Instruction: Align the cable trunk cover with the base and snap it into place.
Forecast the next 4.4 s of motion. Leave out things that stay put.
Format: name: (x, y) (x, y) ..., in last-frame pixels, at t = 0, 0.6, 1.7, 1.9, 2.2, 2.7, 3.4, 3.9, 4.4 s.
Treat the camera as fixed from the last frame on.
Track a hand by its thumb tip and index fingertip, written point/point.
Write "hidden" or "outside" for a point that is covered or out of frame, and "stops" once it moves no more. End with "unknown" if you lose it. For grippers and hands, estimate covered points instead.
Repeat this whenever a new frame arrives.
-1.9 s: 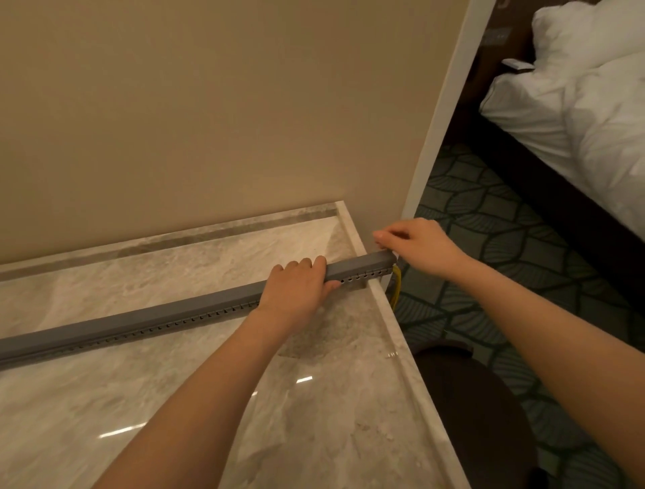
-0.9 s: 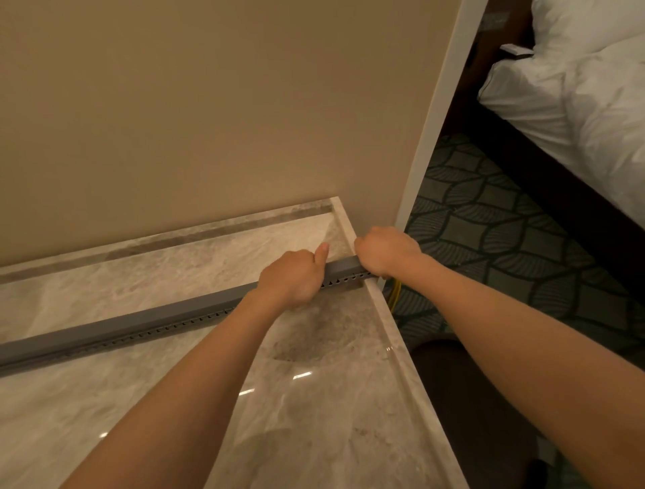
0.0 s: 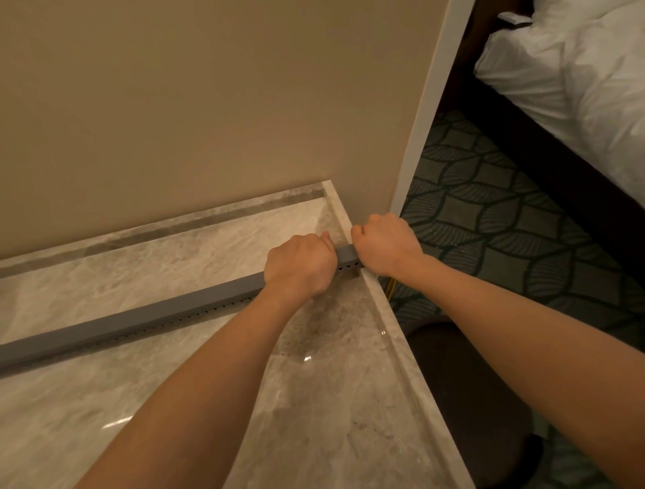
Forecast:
grey slotted cable trunk with cover: (181, 309) (168, 312) (162, 319) (158, 320) (135, 333) (124, 334) (140, 331) (133, 334) (149, 328)
left hand: (321, 231)/(315, 254) (342, 230)/(328, 273) (357, 267)/(334, 288) (347, 253)/(321, 291) (333, 276)/(313, 298) (310, 300)/(290, 299) (300, 293)/(278, 285) (305, 282)/(276, 299) (280, 246)/(269, 280)
right hand: (363, 231)/(372, 243) (336, 231)/(362, 261) (357, 251)/(358, 270) (357, 235)/(374, 255) (311, 230)/(332, 250) (276, 252)/(299, 274) (291, 270)/(299, 277) (287, 253)/(315, 274) (287, 255)/(305, 278)

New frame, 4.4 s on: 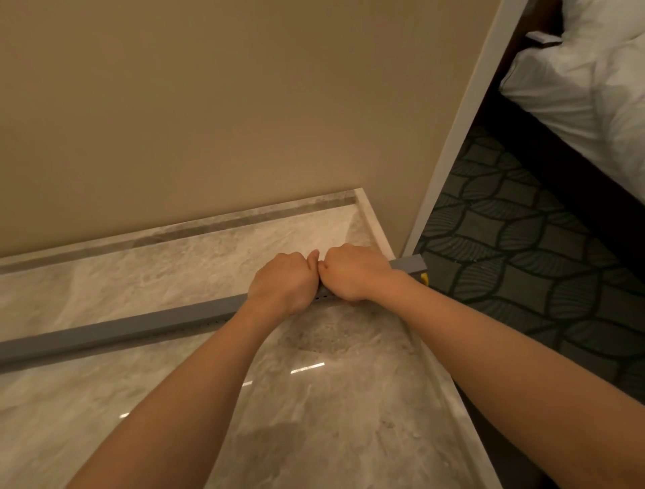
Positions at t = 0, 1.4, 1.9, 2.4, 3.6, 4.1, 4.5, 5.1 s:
grey slotted cable trunk with cover: (192, 317) (91, 338) (88, 303) (91, 257) (59, 267) outside stops
left hand: (314, 248)/(301, 280) (171, 337)/(211, 288) (166, 298)/(212, 253) (174, 246)/(217, 209) (50, 317)/(47, 273) outside outside outside
right hand: (320, 257)/(337, 280) (285, 300)/(245, 294) (282, 265)/(243, 257) (286, 234)/(244, 221) (87, 287)/(87, 265) outside outside outside

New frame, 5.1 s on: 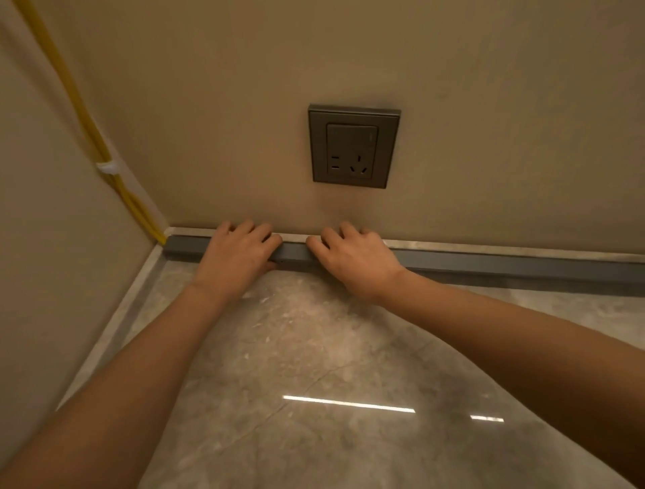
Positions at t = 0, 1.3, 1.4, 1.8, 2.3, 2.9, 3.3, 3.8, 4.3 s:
grey slotted cable trunk with cover: (433, 263) (491, 251) (495, 252) (494, 241) (470, 241) (433, 238) (431, 237) (437, 241) (401, 241)
left hand: (263, 272)/(261, 251) (271, 237)/(252, 234) (272, 236)/(254, 236) (264, 249)/(260, 245) (432, 258)/(416, 250) (449, 222)/(438, 251) (471, 232)/(439, 253) (587, 232)/(548, 262) outside/(591, 258)
right hand: (342, 261)/(314, 231) (427, 247)/(400, 233) (427, 246)/(404, 234) (430, 245)/(403, 229) (468, 262)/(460, 234) (592, 201)/(540, 241) (610, 205)/(554, 249) outside outside

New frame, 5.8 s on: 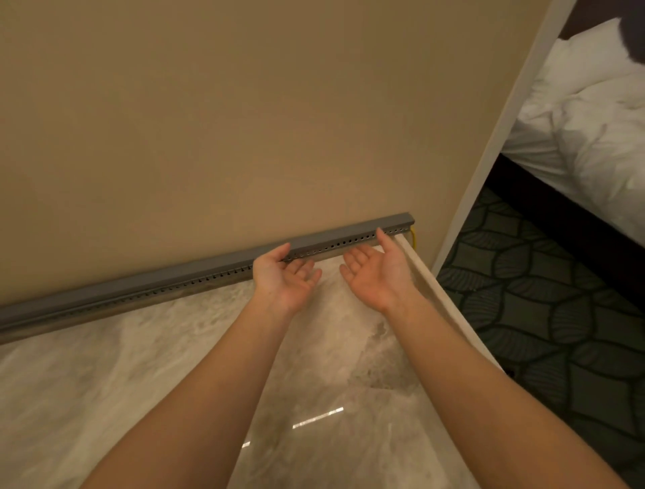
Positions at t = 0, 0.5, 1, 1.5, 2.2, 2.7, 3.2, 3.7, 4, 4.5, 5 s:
yellow cable bundle: (413, 238) (413, 238) (413, 238) (413, 238) outside hidden hidden hidden hidden hidden outside
left hand: (297, 250)/(292, 260) (50, 302)/(81, 312) outside outside outside unknown
right hand: (371, 228)/(357, 246) (164, 273)/(183, 291) outside outside outside outside outside unknown

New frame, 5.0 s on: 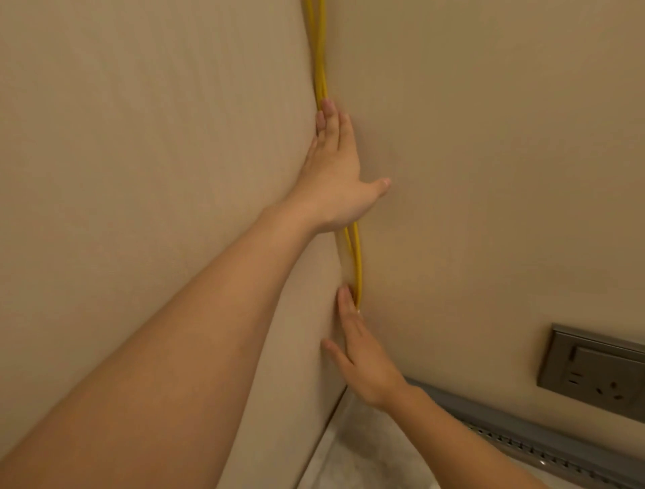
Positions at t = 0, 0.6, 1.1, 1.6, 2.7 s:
yellow cable bundle: (351, 230) (354, 236) (344, 244) (359, 252) (355, 187)
left hand: (386, 176)/(338, 106) (390, 188)/(338, 105) (387, 187)/(340, 106) (360, 209)/(344, 144) (382, 290)/(360, 225)
right hand: (321, 336)/(341, 288) (319, 324)/(363, 288) (324, 302)/(344, 280) (331, 329)/(354, 304) (396, 330)/(396, 341)

